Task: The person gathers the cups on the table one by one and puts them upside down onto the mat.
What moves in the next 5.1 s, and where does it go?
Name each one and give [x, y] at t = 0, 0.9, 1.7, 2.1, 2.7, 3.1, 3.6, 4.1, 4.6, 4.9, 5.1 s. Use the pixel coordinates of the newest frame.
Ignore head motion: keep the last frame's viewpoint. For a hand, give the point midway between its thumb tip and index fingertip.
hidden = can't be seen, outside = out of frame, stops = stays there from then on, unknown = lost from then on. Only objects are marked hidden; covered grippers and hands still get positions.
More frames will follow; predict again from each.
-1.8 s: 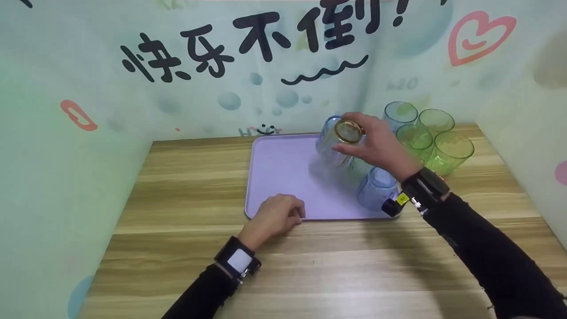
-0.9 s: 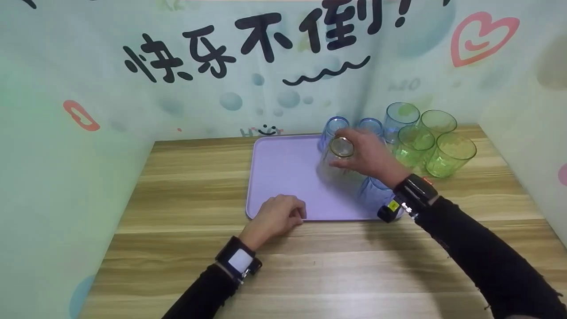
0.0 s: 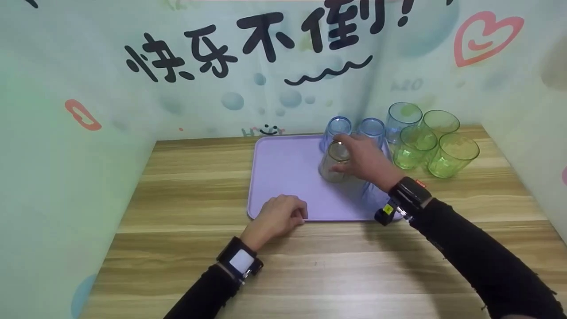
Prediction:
right hand: [331, 149] [340, 143] [382, 126] [416, 121] [463, 123] [469, 133] [456, 146] [444, 155] stops

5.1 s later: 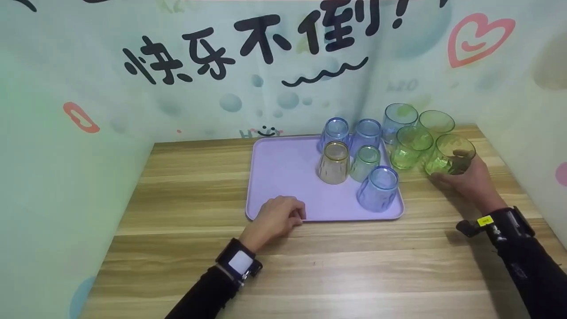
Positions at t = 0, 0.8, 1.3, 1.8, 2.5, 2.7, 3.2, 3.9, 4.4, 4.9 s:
green translucent cup: [449, 155] [458, 151] [463, 136] [454, 122] [419, 120] [406, 121] [389, 129] [362, 143] [343, 163] [338, 176]
right hand: [441, 157] [449, 152] [451, 139] [442, 126] [413, 122] [404, 125] [389, 133] [371, 146] [356, 155] [348, 161]

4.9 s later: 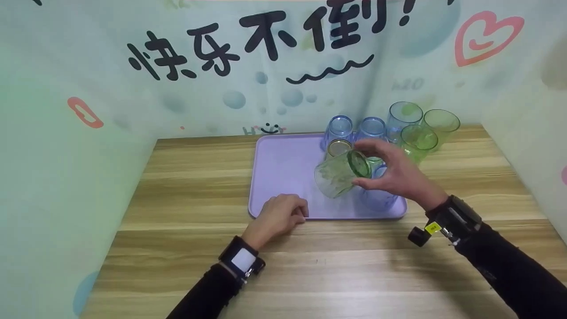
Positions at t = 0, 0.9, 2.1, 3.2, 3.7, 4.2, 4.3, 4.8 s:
green translucent cup: [342, 174] [346, 185] stops
right hand: [352, 160] [347, 169] [342, 176] [346, 168] [374, 141] [414, 119] [421, 117] [435, 124]

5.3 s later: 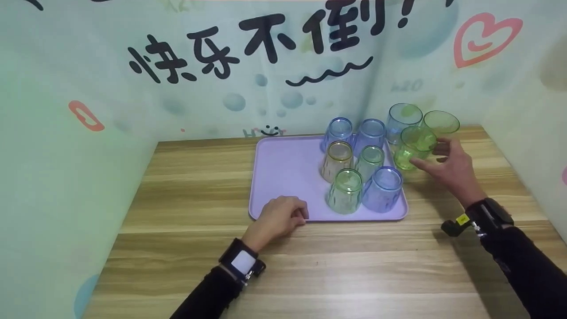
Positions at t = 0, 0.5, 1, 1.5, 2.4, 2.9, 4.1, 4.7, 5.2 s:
green translucent cup: [414, 148] [414, 148] [415, 148] [415, 148] [417, 148] [419, 142] [411, 124] [397, 121] [380, 121]
right hand: [423, 145] [413, 150] [408, 147] [406, 145] [408, 146] [408, 142] [401, 126] [389, 124] [375, 123]

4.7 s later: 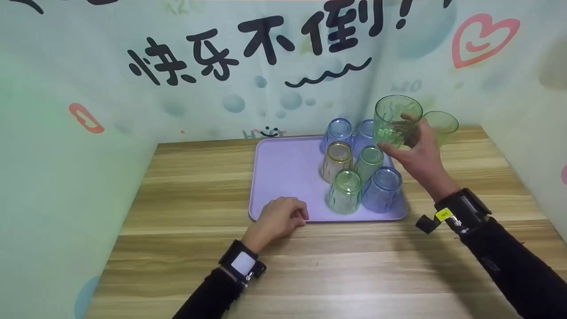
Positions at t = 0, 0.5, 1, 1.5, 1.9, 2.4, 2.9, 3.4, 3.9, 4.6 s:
green translucent cup: [396, 122] [379, 122] [363, 122] [346, 126] [332, 133] [319, 152] [314, 160] [311, 161] [306, 163] [305, 165]
right hand: [388, 124] [374, 124] [362, 123] [350, 128] [338, 132] [325, 141] [318, 145] [312, 145] [306, 145] [302, 150]

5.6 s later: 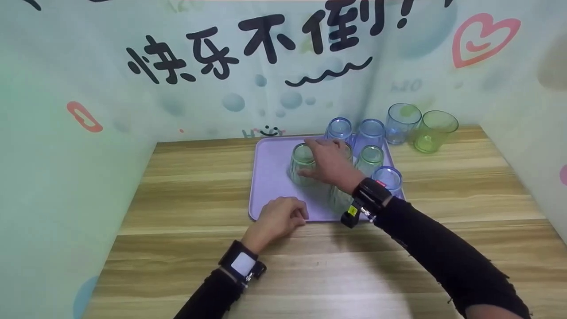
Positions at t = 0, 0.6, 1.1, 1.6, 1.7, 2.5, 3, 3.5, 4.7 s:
right hand: [299, 151] [315, 129] [358, 110] [413, 106] [422, 108] [448, 126] [443, 126] [435, 129] [431, 128]

